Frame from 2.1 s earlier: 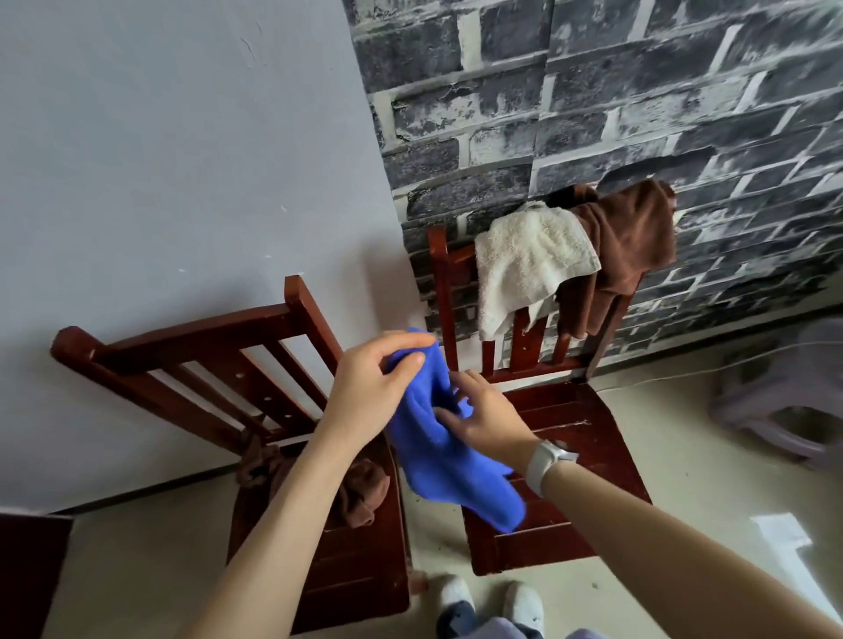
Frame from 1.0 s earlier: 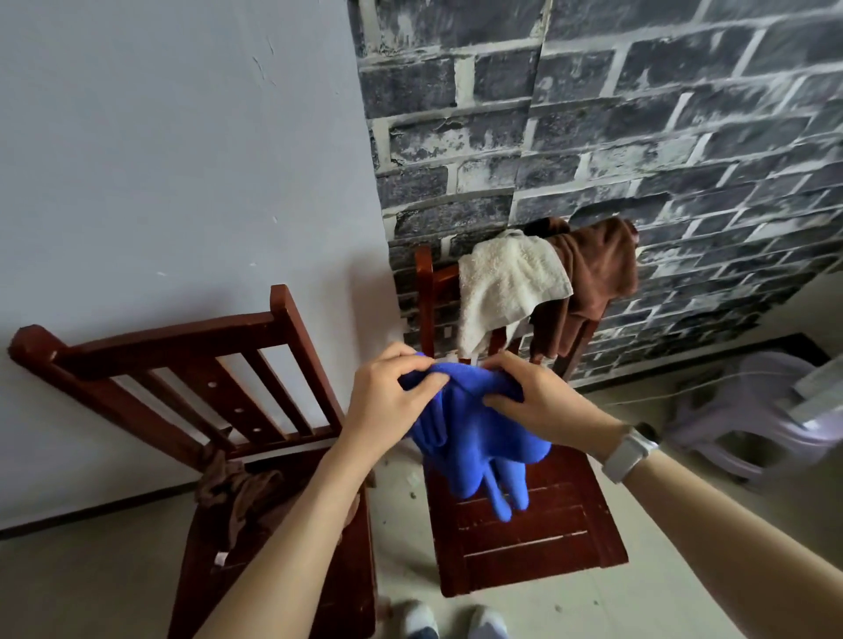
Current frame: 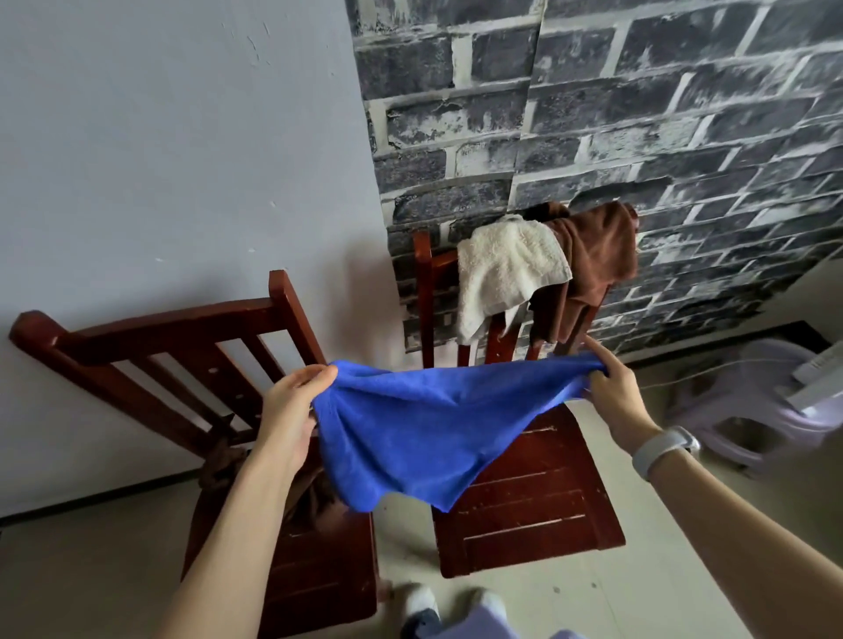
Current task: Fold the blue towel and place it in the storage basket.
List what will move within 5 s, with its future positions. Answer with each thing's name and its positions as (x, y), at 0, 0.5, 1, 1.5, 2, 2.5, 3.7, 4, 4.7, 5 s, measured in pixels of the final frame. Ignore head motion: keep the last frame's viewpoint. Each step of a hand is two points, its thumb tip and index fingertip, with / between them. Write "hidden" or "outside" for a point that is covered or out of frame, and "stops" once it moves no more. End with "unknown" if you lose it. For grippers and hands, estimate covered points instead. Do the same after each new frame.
blue towel: (441, 422) (473, 447) (496, 462) (498, 508) (506, 470) (505, 461) (499, 456) (511, 451) (509, 463) (508, 465)
left hand: (335, 371)/(334, 373) (369, 425)/(384, 405) (370, 444)/(380, 416) (392, 452)/(394, 458) (427, 414)/(426, 420) (434, 441)/(426, 436) (427, 479)/(430, 479) (439, 441)/(446, 436) (440, 541)/(436, 542) (436, 534)/(433, 538)
right hand: (593, 381)/(582, 344) (614, 397)/(601, 389) (596, 459)/(593, 437) (630, 498)/(632, 506) (591, 428)/(591, 434) (572, 448)/(575, 440) (570, 529)/(567, 537) (615, 456)/(610, 457) (592, 546)/(593, 545) (596, 548)/(594, 553)

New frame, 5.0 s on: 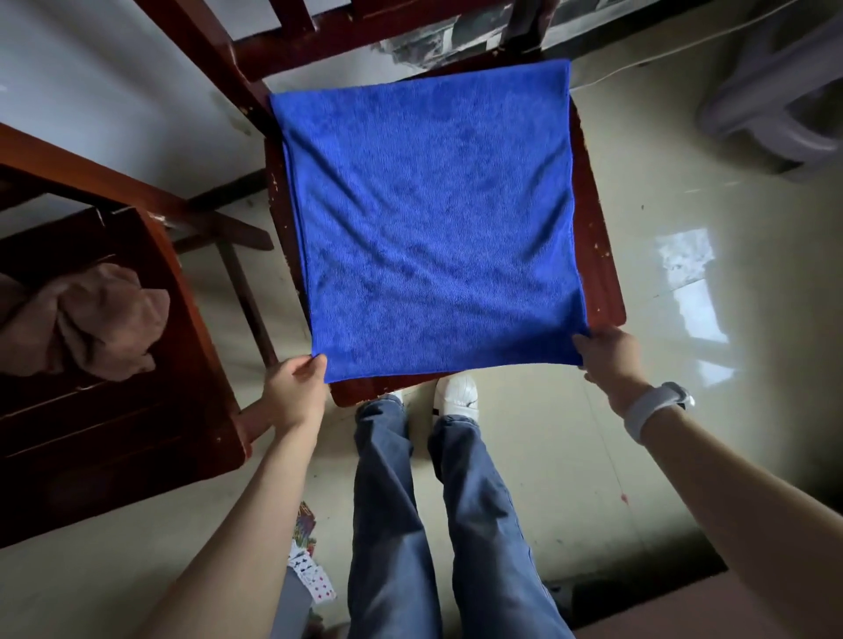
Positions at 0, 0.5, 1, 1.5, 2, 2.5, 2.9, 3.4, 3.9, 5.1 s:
blue towel: (437, 224) (434, 222) (437, 222) (438, 223) (439, 229) (476, 185) (551, 208) (581, 194) (546, 308) (426, 229)
left hand: (317, 355)/(316, 358) (321, 350)/(317, 343) (328, 364)/(324, 363) (303, 358)/(305, 359) (289, 360)/(284, 360) (121, 231)/(114, 201) outside outside outside (228, 86)/(231, 88)
right hand: (576, 337)/(572, 343) (578, 324)/(580, 331) (574, 330)/(579, 334) (595, 332)/(595, 341) (603, 334)/(624, 336) outside outside unknown

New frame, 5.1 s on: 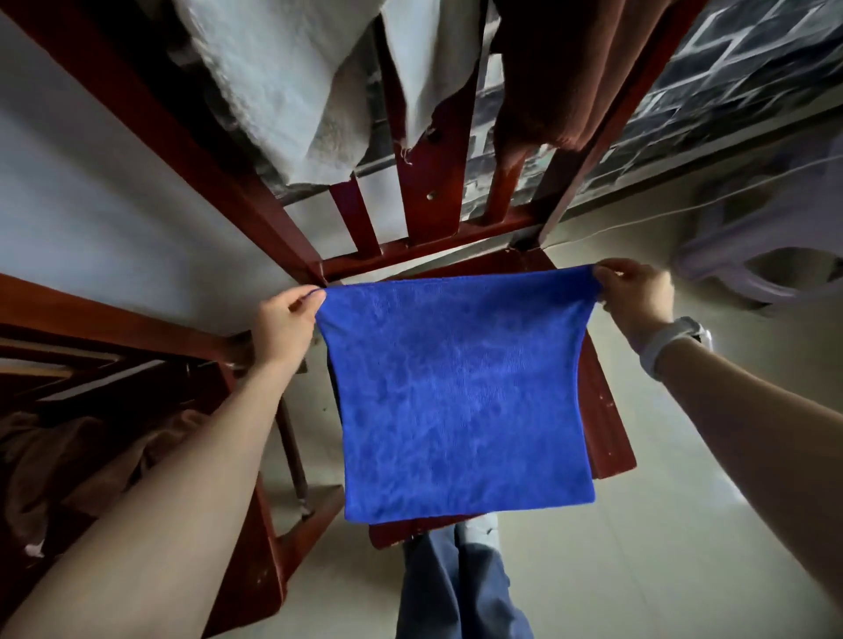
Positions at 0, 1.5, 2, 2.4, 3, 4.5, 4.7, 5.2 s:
blue towel: (461, 393) (464, 445) (462, 448) (465, 450) (465, 450) (445, 425) (444, 429) (435, 423)
left hand: (317, 293)/(316, 289) (406, 528)/(403, 513) (422, 522)/(432, 521) (435, 467)/(433, 437) (400, 438)/(374, 403) (364, 449)/(362, 434) (361, 472)/(365, 458) (401, 474)/(383, 461)
right hand: (598, 268)/(589, 264) (539, 526)/(535, 510) (515, 519)/(503, 514) (498, 461)/(487, 436) (555, 425)/(563, 389) (463, 408)/(463, 395) (400, 433)/(404, 419) (409, 417)/(396, 394)

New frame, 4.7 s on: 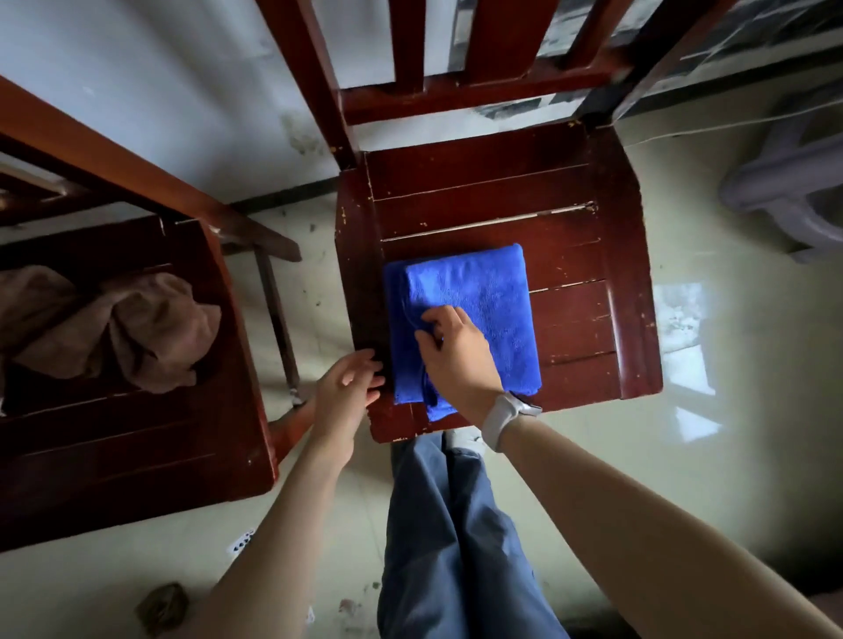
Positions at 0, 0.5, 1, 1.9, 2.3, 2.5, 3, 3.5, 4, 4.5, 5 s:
blue towel: (468, 329) (457, 322) (454, 323) (460, 325) (516, 310) (516, 312) (574, 340) outside outside hidden outside
left hand: (368, 366)/(373, 352) (413, 372)/(392, 357) (401, 372)/(383, 328) (435, 255)/(434, 239) (442, 302)/(430, 301) (459, 283)/(447, 288) (515, 290)/(513, 285) outside outside outside outside
right hand: (419, 327)/(423, 313) (432, 311)/(417, 284) (456, 310)/(438, 273) (501, 370)/(511, 380) (587, 295)/(603, 288) (574, 322)/(565, 331) (628, 348)/(628, 337) outside outside outside outside

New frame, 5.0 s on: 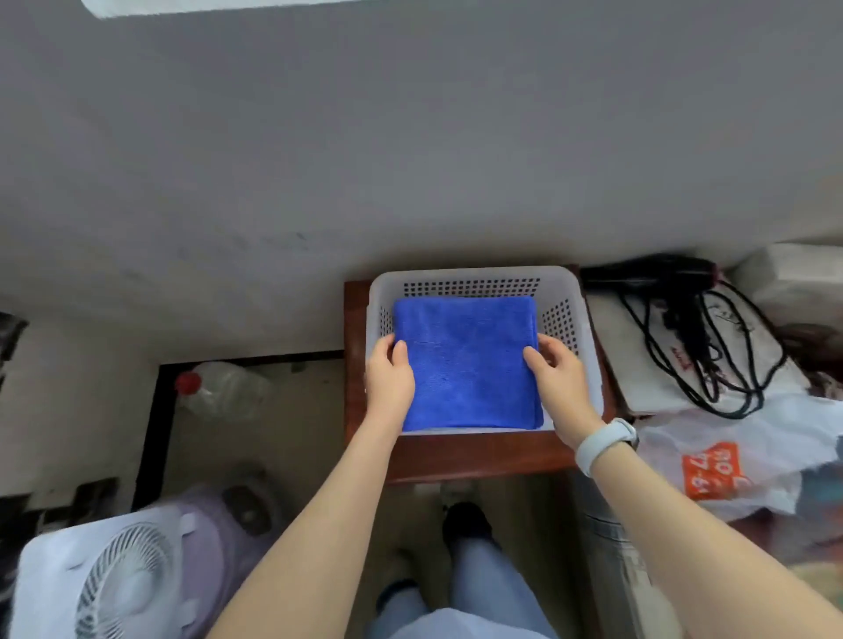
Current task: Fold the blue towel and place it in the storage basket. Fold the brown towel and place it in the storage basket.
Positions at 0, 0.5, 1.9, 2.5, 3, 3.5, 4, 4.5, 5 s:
blue towel: (468, 362) (462, 342) (448, 380) hidden hidden hidden hidden hidden hidden
left hand: (398, 340)/(398, 332) (410, 339)/(390, 317) (241, 565)/(223, 547) unknown
right hand: (524, 342)/(515, 335) (502, 339)/(496, 327) (308, 516)/(296, 507) outside unknown

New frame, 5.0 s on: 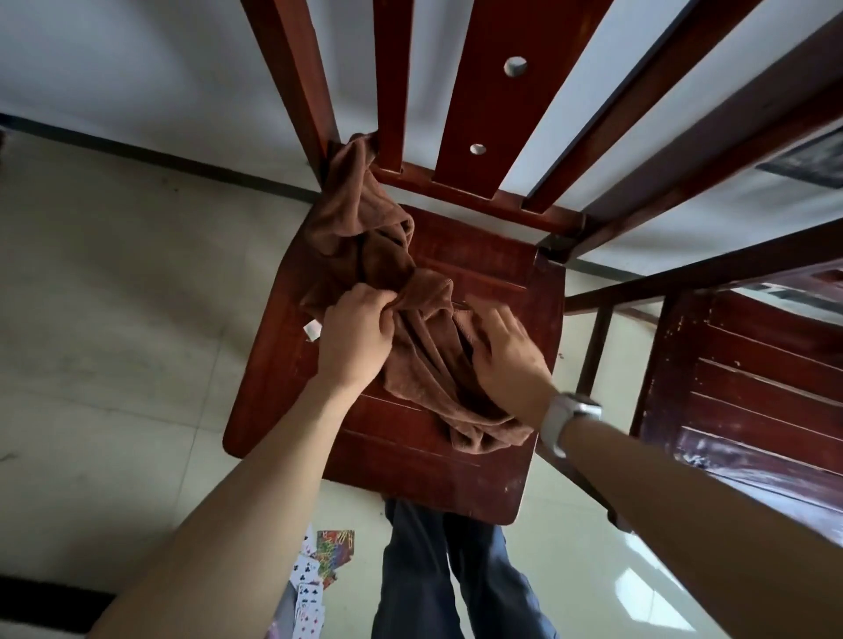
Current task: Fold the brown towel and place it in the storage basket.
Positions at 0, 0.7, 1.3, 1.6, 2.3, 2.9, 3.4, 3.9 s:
brown towel: (411, 316) (513, 363) (507, 389) (488, 436) (443, 415) (593, 478) outside outside
left hand: (385, 305)/(390, 290) (341, 256)/(361, 228) (472, 465)/(476, 451) (410, 487)/(432, 498) (317, 519)/(319, 506) (285, 473)/(285, 418) unknown
right hand: (479, 337)/(467, 294) (647, 333)/(647, 319) (514, 590)/(478, 535) (572, 502)/(550, 481) (533, 405)/(540, 394) outside unknown

